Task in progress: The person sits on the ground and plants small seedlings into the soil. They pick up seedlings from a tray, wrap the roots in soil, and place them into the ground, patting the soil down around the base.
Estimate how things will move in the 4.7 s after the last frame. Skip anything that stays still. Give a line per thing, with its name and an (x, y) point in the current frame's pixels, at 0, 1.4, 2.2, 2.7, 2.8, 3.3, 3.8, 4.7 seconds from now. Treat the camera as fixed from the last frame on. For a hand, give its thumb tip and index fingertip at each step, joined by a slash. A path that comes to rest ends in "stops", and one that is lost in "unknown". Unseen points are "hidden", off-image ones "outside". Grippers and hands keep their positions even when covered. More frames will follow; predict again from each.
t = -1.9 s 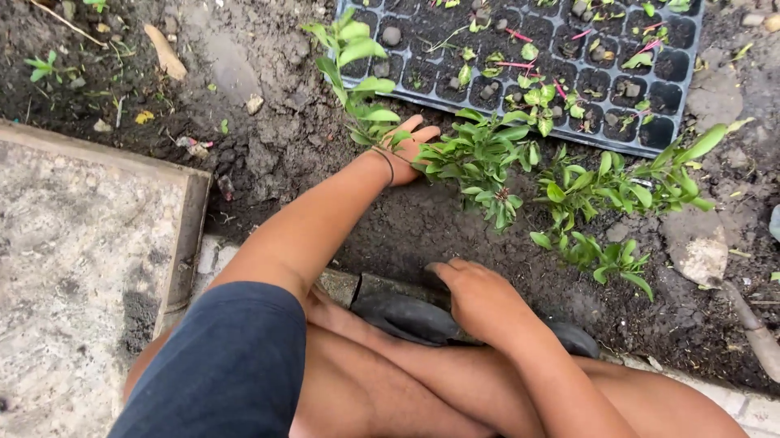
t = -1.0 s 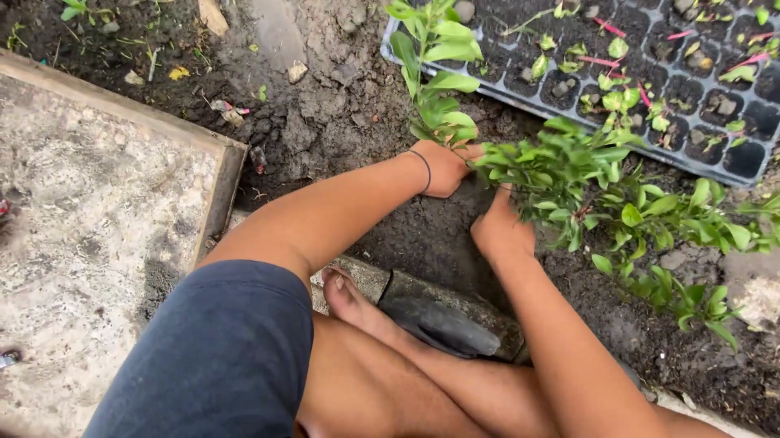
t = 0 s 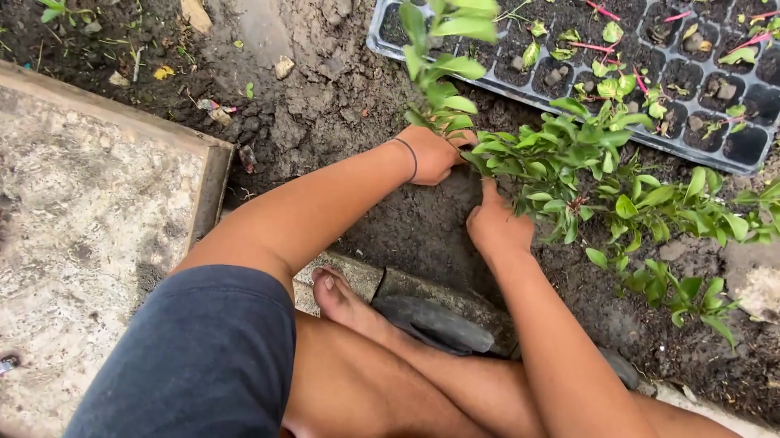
left hand: (454, 169)/(450, 164) (473, 160)/(486, 156) (411, 123)/(412, 132) (438, 108)/(414, 71) (432, 120)/(406, 90) (412, 139)/(393, 118) (432, 177)/(411, 168) (422, 168)/(432, 134)
right hand: (484, 204)/(493, 175) (485, 194)/(515, 179) (554, 222)/(547, 189) (534, 252)/(512, 225) (529, 251)/(508, 223) (495, 275)/(486, 241) (497, 260)/(492, 221) (477, 261)/(475, 227)

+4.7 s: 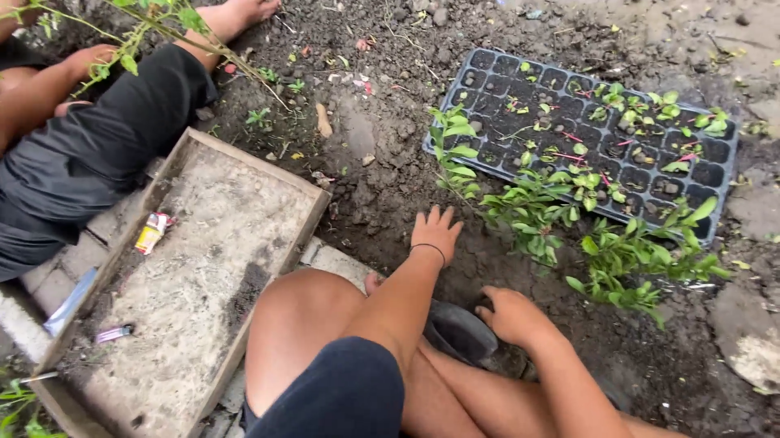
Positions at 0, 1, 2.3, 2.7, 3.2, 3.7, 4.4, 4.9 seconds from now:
clump of dark wet soil: hidden hidden (501, 280) (491, 265) (497, 272) (497, 276) (502, 254) (515, 258)
left hand: (448, 245)/(458, 223) (438, 237)/(441, 227) (503, 277)/(502, 255) (492, 260)/(494, 243) (488, 260)/(496, 243) (494, 271)/(492, 243) (498, 219)/(511, 226) (519, 231)/(518, 224)
right hand: (481, 308)/(485, 289) (488, 310)/(486, 297) (514, 247)/(485, 256) (495, 252)/(480, 265) (509, 256)/(495, 260) (509, 253)/(489, 260) (499, 261)/(520, 241) (539, 259)/(550, 241)

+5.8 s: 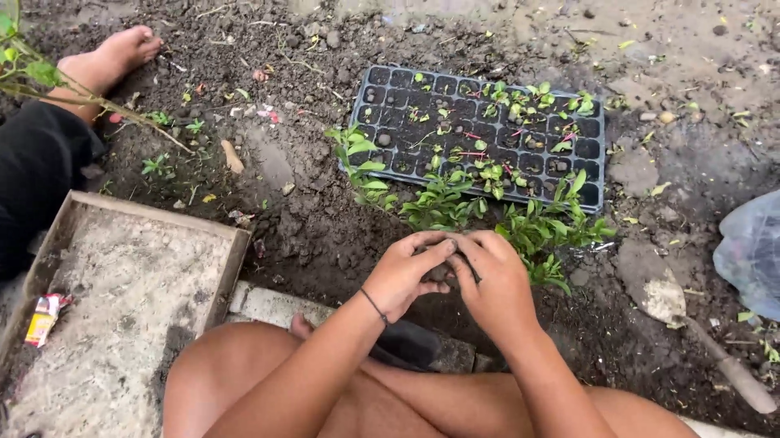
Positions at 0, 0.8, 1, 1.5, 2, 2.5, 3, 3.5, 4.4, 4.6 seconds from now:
left hand: (452, 244)/(447, 239) (448, 250)/(448, 244) (445, 245)/(442, 235) (450, 254)/(456, 243) (447, 243)/(454, 242) (454, 244)/(453, 253) (443, 240)/(453, 235) stops
right hand: (450, 256)/(451, 236) (454, 260)/(447, 230) (456, 256)/(453, 230) (455, 261)/(457, 232) (453, 260)/(450, 229) (454, 264)/(448, 230) (521, 230)/(496, 223) (507, 229)/(489, 209) (450, 248)/(459, 219) (458, 245)/(456, 227)

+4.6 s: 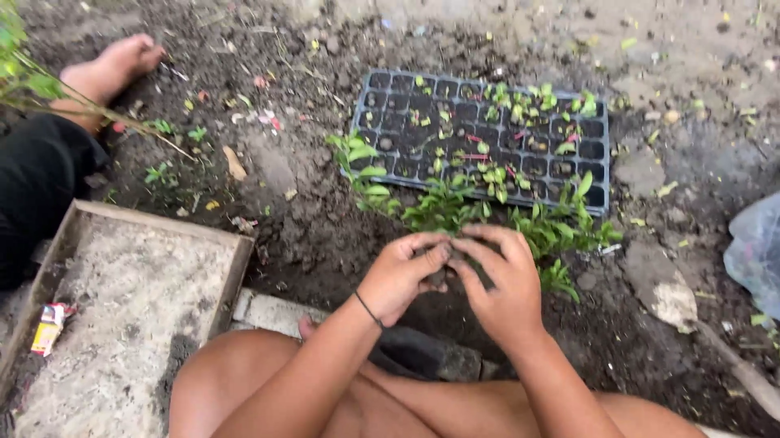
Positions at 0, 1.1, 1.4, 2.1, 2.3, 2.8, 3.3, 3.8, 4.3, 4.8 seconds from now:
clump of dark wet soil: (441, 266) (452, 260) (450, 262) (452, 255) (460, 257) (447, 266) (453, 262) (449, 266) (453, 250) (454, 256)
left hand: (448, 247)/(449, 240) (450, 245)/(459, 242) (455, 257)/(451, 242) (449, 246)/(453, 246) (454, 253)/(457, 246) (456, 258)/(460, 251) (453, 254)/(458, 246) (448, 254)/(459, 247) (449, 254)/(447, 239) (458, 258)/(450, 241)
right hand: (458, 255)/(456, 236) (468, 256)/(466, 227) (463, 268)/(459, 237) (461, 257)/(461, 231) (461, 260)/(467, 224) (465, 259)/(444, 230) (455, 262)/(459, 234) (457, 259)/(452, 229) (467, 259)/(476, 247) (468, 260)/(471, 255)

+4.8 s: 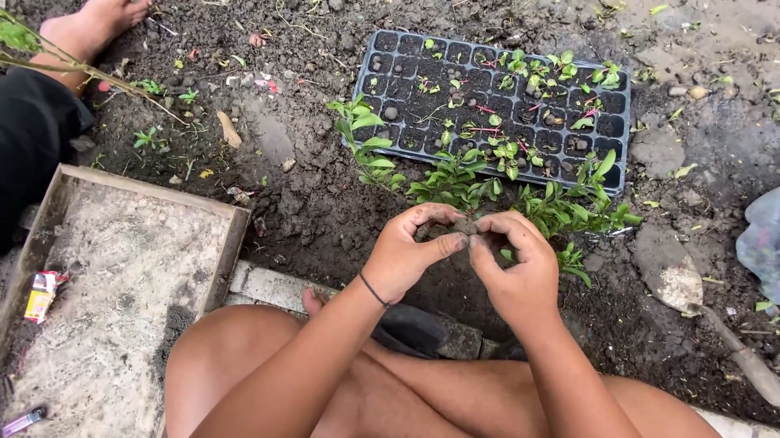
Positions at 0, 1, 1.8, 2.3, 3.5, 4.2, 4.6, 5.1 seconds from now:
clump of dark wet soil: (462, 231) (463, 232) (445, 240) (442, 230) (457, 227) (464, 223) (448, 231) (430, 234)
left hand: (467, 233)/(458, 216) (465, 228)/(458, 214) (436, 225)/(448, 218) (447, 225)/(443, 207) (454, 221)/(452, 200) (456, 218)/(453, 208) (451, 217)/(445, 215) (434, 206)/(432, 202)
right hand: (477, 236)/(480, 231) (466, 232)/(475, 219) (477, 246)/(485, 234) (483, 231)/(487, 218) (496, 231)/(493, 208) (493, 221)/(492, 216) (462, 236)/(462, 207) (492, 228)/(489, 207)

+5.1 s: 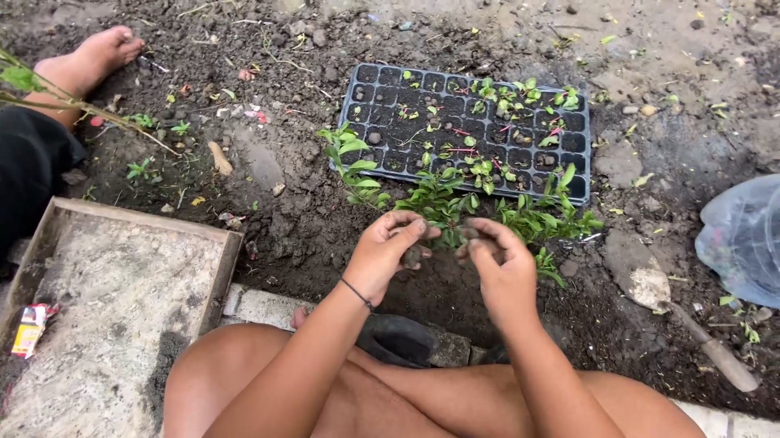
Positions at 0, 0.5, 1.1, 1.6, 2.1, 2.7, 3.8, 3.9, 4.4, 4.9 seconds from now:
clump of dark wet soil: (418, 249) (393, 230) (398, 230) (414, 258) (417, 274) hidden hidden hidden hidden hidden
left hand: (421, 223)/(419, 220) (403, 217)/(406, 216) (413, 227)/(413, 218) (431, 268)/(429, 255) (413, 291)/(412, 259) (406, 308)/(405, 273) (406, 316)/(409, 281) (409, 317)/(411, 282) (408, 317)/(412, 282) (412, 319)/(418, 284)
right hand: (474, 243)/(471, 224) (429, 310)/(432, 304) (455, 297)/(459, 293) (449, 294)/(444, 290) (432, 289)/(430, 279) (449, 284)/(452, 273) (456, 267)/(465, 268) (455, 264)/(461, 272) (459, 261)/(459, 260) (461, 281)/(458, 278)

